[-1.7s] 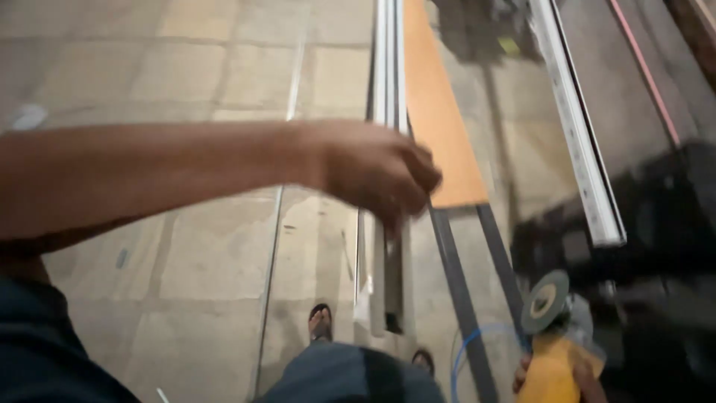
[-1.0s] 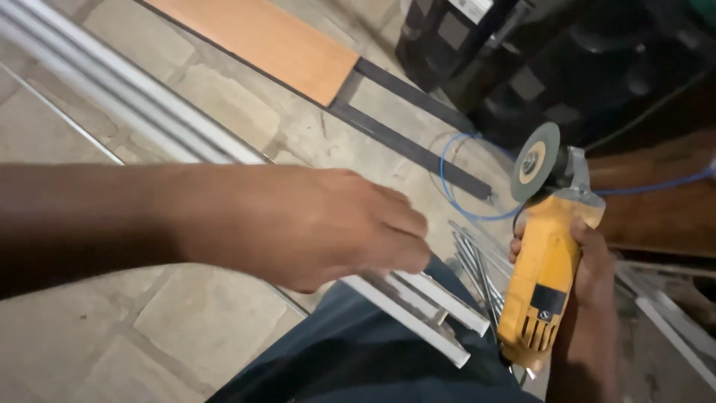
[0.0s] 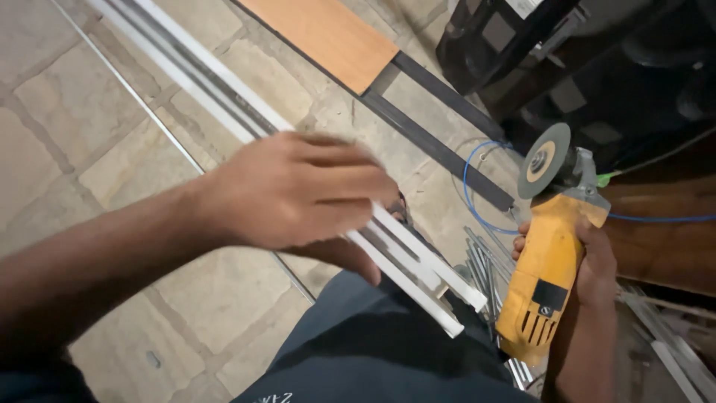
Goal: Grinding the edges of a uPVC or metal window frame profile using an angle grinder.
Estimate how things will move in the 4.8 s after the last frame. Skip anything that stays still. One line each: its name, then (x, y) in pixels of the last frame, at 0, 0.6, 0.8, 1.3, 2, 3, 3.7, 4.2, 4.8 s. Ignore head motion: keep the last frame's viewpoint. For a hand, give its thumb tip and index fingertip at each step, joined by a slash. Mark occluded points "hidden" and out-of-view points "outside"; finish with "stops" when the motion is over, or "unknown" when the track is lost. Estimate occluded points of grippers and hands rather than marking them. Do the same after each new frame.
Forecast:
white window frame: (218, 95) (172, 4) (158, 40) (209, 113) (224, 100) (215, 98) stops
yellow angle grinder: (550, 251) (544, 238) (536, 212) (480, 199) (434, 224) (432, 215) (422, 213) (422, 212) (424, 207)
left hand: (364, 249)/(338, 200) outside outside (215, 89)/(168, 94) (234, 82)/(187, 89) (223, 80)/(173, 92) (222, 81)/(176, 94) stops
right hand: (584, 220)/(534, 218) (567, 215)/(515, 227) (547, 176)/(502, 200) (480, 172)/(454, 197) (414, 205)/(407, 221) (411, 198)/(404, 213) (400, 193)/(393, 206) (399, 194)/(395, 205) (401, 184)/(396, 200)

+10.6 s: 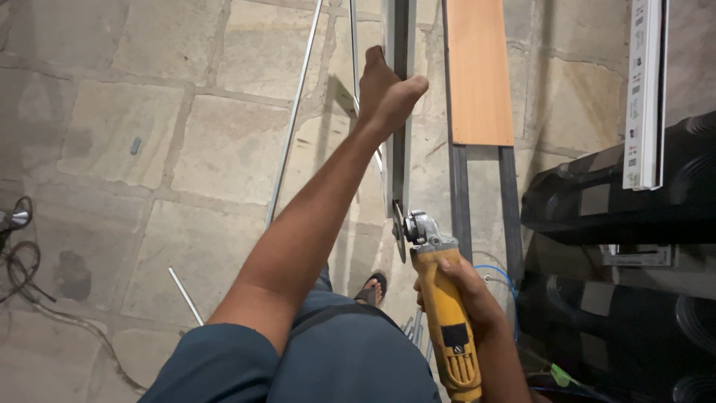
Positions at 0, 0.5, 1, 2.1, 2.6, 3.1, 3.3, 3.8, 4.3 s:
white window frame: (398, 76) (399, 74) (402, 76) (400, 73) (399, 73) (399, 72) (398, 73) (394, 63) (394, 55)
left hand: (420, 80)/(379, 50) (422, 80)/(383, 51) (423, 80)/(382, 49) (421, 79)/(378, 47) (420, 78)/(378, 46) (421, 75)/(379, 44) (421, 76)/(379, 44) (417, 66)/(375, 33) (418, 58)/(381, 31)

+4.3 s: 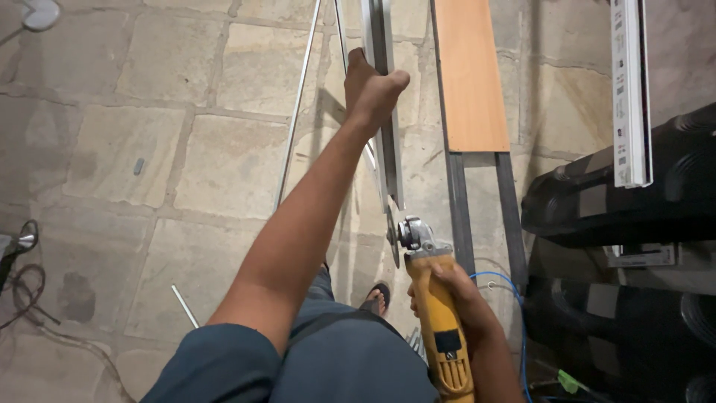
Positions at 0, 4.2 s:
white window frame: (379, 74) (368, 15)
left hand: (402, 75)/(367, 53) outside

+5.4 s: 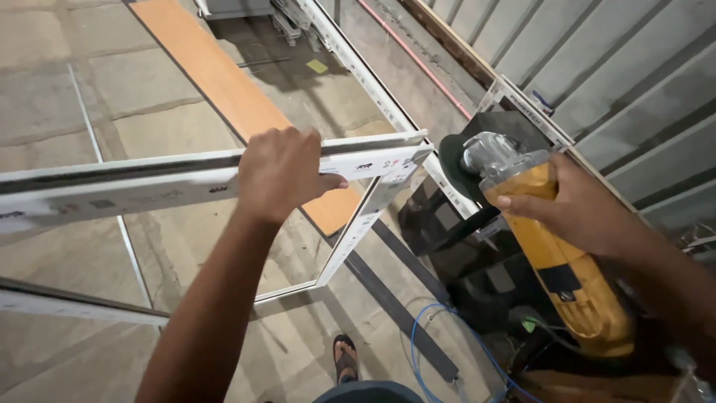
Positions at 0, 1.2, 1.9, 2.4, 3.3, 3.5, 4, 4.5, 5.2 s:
yellow angle grinder: (541, 235) (542, 220) (552, 220) (519, 188) (512, 182) (504, 182) (527, 188) (527, 207) (535, 192)
right hand: (501, 203)/(521, 174) (494, 192)/(520, 164) (504, 187)/(529, 174) (479, 149)/(494, 142) (474, 140)/(484, 146) (468, 147)/(474, 150) (484, 148)/(492, 149) (482, 172)/(506, 153) (494, 157)/(506, 147)

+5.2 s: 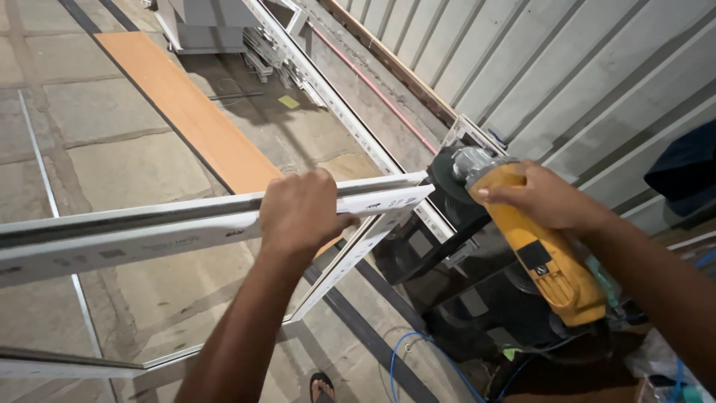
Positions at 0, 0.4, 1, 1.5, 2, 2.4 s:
white window frame: (196, 273) (195, 276) (196, 273) (205, 271) (194, 284) (188, 305)
yellow angle grinder: (519, 226) (507, 223) (511, 219) (537, 245) (543, 253) (515, 246)
left hand: (361, 226)/(315, 207) (361, 229)/(314, 209) (363, 226)/(315, 205) (363, 226)/(317, 207) (361, 232)/(316, 212) (368, 250)/(320, 237)
right hand: (482, 195)/(490, 186) (468, 194)/(475, 193) (470, 191)/(476, 190) (495, 213)/(504, 199) (499, 216)/(511, 212) (471, 216)/(479, 209)

